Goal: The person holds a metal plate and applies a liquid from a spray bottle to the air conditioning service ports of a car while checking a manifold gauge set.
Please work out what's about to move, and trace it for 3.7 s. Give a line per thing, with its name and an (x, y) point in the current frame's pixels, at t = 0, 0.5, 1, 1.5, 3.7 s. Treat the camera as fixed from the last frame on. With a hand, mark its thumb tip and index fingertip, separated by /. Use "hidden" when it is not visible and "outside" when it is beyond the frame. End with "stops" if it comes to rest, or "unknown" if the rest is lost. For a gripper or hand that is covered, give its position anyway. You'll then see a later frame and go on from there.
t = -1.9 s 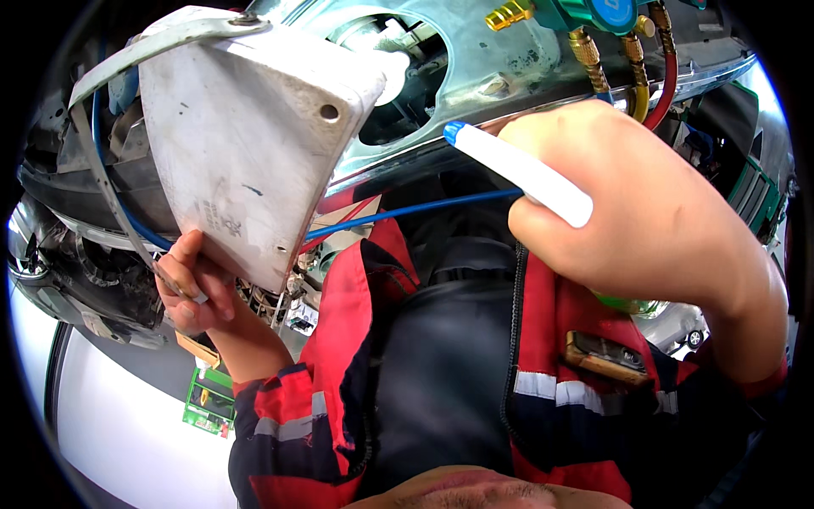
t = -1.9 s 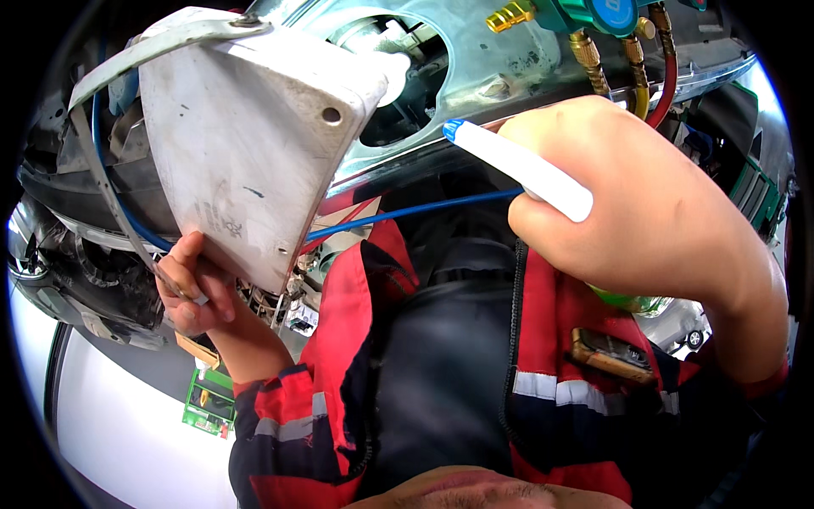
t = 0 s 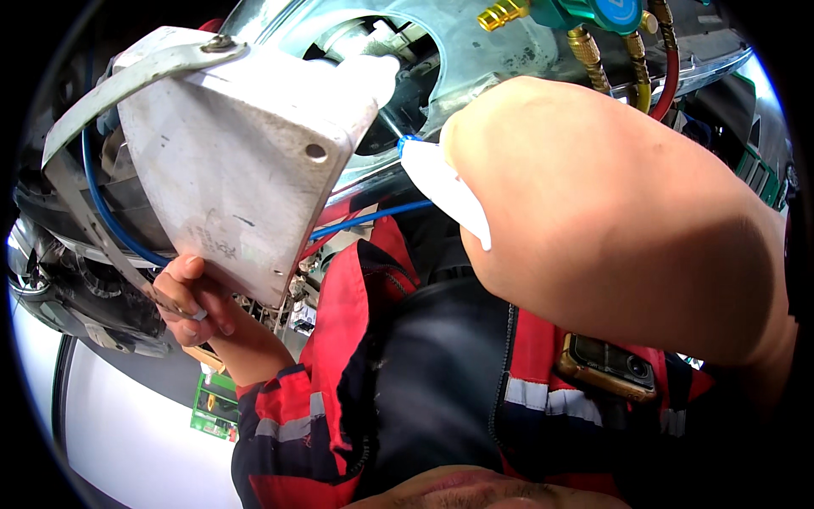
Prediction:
green spray bottle with white nozzle: (450, 193) (456, 191) (446, 187) (465, 184) hidden
right hand: (487, 201)/(467, 161) (497, 200)/(472, 160) (498, 197)/(467, 153) (505, 197)/(478, 156) unknown

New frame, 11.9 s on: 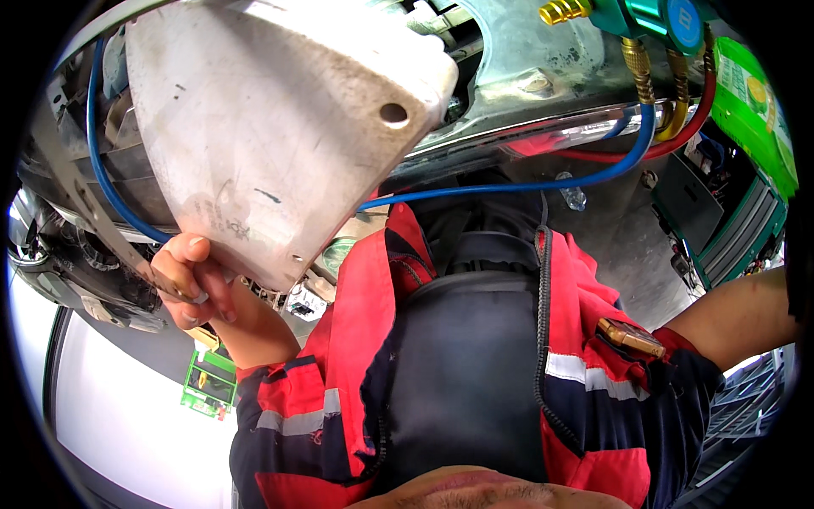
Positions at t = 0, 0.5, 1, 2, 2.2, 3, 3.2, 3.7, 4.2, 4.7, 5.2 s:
metal plate work light with bracket: (270, 127) (294, 132) (291, 102) (286, 87) (277, 84) (281, 91) (265, 80) (676, 263) (589, 341) (272, 353) (99, 350)
left hand: (192, 315)/(193, 294) (196, 309)/(196, 285) (190, 261)/(204, 231) (206, 190)/(213, 179) (203, 187)/(209, 180) (206, 198)/(205, 200) (200, 209)/(200, 211) (417, 357)/(423, 352) (477, 405)/(464, 413) (320, 391)/(312, 391) (145, 374)/(148, 372)

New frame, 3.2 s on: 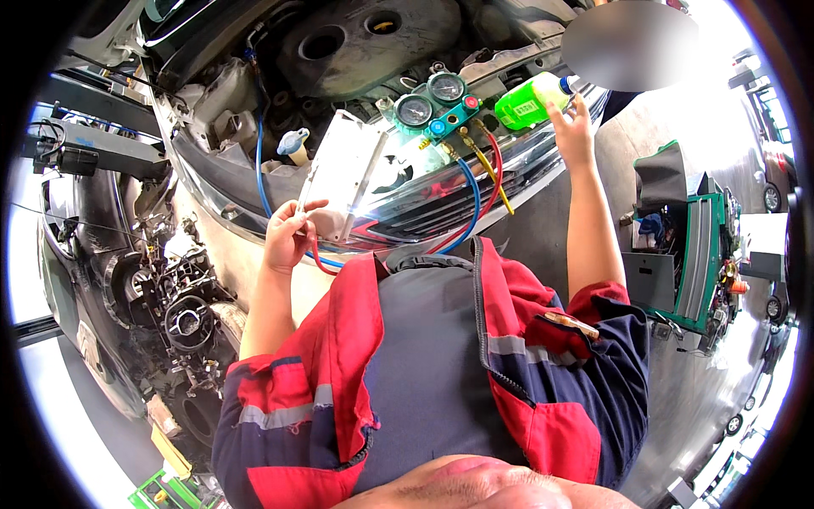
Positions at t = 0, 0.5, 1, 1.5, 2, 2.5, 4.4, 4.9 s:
metal plate work light with bracket: (343, 176) (420, 164) (426, 201) (323, 243) (214, 229) (165, 168) (168, 177) (191, 97)
left hand: (302, 214)/(301, 216) (378, 217)/(380, 221) (415, 296)/(407, 293) (320, 334)/(315, 331) (196, 293)/(199, 294) (156, 223)/(155, 229) (171, 206)/(169, 201) (182, 132)/(186, 135)
right hand: (550, 104)/(562, 96) (488, 235)/(487, 221) (439, 257)/(424, 239) (342, 286)/(337, 274) (266, 277)/(266, 262) (254, 218)/(259, 202) (307, 189)/(313, 178) (275, 158)/(287, 142)

